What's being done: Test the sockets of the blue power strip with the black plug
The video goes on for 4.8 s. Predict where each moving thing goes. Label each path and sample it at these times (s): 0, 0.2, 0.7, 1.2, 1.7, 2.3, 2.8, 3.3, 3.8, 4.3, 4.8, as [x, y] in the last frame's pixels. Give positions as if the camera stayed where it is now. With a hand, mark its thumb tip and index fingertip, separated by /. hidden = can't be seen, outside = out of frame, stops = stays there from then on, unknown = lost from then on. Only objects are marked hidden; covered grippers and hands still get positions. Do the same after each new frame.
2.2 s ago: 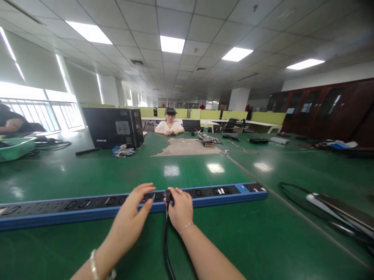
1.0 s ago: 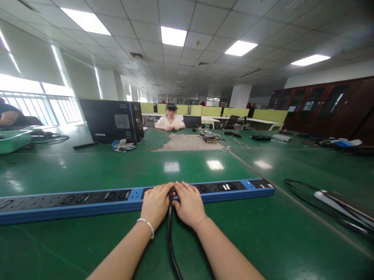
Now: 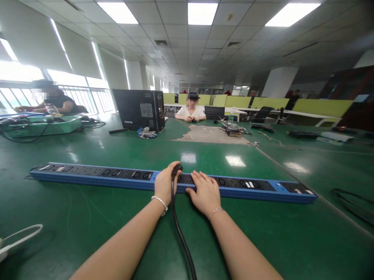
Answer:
black plug with power cord: [177, 169] [163, 170] [154, 167] [153, 170] [154, 173] [155, 176] [155, 176] [156, 175] [152, 170] [119, 168] [121, 170]
left hand: [178, 171]/[178, 163] [165, 171]/[165, 163] [156, 169]/[157, 161] [154, 172]/[156, 164] [157, 175]/[160, 168] [157, 177]/[160, 170] [160, 177]/[161, 170] [161, 176]/[162, 170] [156, 171]/[156, 165] [123, 168]/[123, 162] [126, 171]/[127, 164]

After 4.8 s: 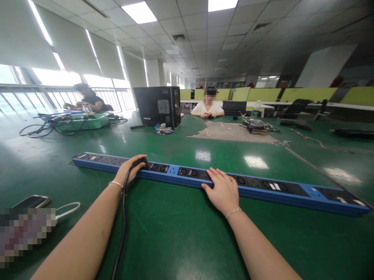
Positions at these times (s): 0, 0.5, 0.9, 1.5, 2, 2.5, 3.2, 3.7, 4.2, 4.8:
black plug with power cord: [141, 162] [140, 163] [142, 165] [142, 166] [143, 165] [142, 165] [142, 165] [136, 159] [169, 164] [171, 169]
left hand: [145, 163]/[146, 157] [144, 164]/[146, 158] [146, 167]/[148, 160] [147, 166]/[148, 160] [147, 166]/[149, 160] [146, 166]/[148, 160] [146, 166]/[148, 160] [140, 161]/[141, 154] [171, 166]/[173, 158] [173, 170]/[177, 163]

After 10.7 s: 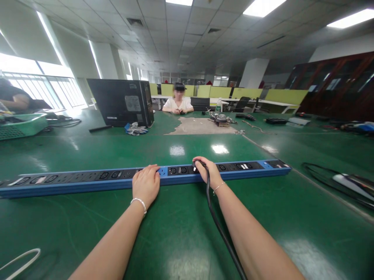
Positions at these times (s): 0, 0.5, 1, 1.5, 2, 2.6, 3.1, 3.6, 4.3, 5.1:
black plug with power cord: [199, 163] [193, 167] [194, 169] [194, 170] [194, 169] [195, 169] [226, 156] [235, 163] [234, 165] [235, 167]
left hand: [157, 173]/[160, 169] [157, 173]/[160, 169] [162, 173]/[164, 168] [180, 176]/[172, 165] [188, 186]/[188, 171] [189, 189]/[190, 173] [190, 190]/[190, 172] unknown
right hand: [197, 162]/[193, 162] [191, 167]/[189, 161] [192, 169]/[189, 163] [192, 169]/[189, 163] [190, 169]/[193, 161] [192, 167]/[192, 163] [225, 155]/[222, 153] [235, 160]/[230, 160] [233, 164]/[229, 161] [230, 166]/[229, 161]

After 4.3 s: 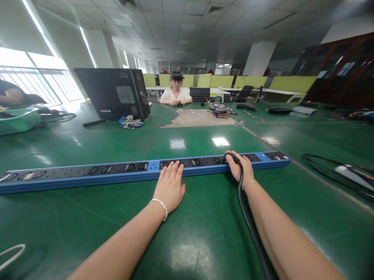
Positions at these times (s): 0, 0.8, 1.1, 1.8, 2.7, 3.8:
black plug with power cord: [230, 157] [230, 159] [247, 151] [260, 154] [258, 156] [267, 155]
right hand: [228, 156]/[225, 154] [225, 159]/[225, 153] [246, 151]/[244, 149] [258, 153]/[258, 152] [254, 156]/[253, 153] [264, 154]/[264, 152]

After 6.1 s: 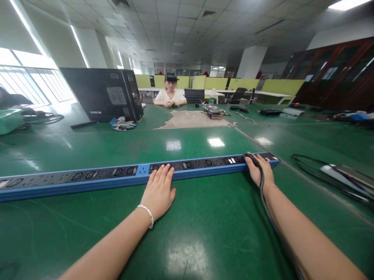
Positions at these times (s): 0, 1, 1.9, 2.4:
black plug with power cord: [250, 158] [250, 157] [246, 152] [222, 157]
right hand: [246, 158]/[246, 153] [247, 157]/[247, 154] [247, 151]/[244, 151] [222, 156]/[220, 154]

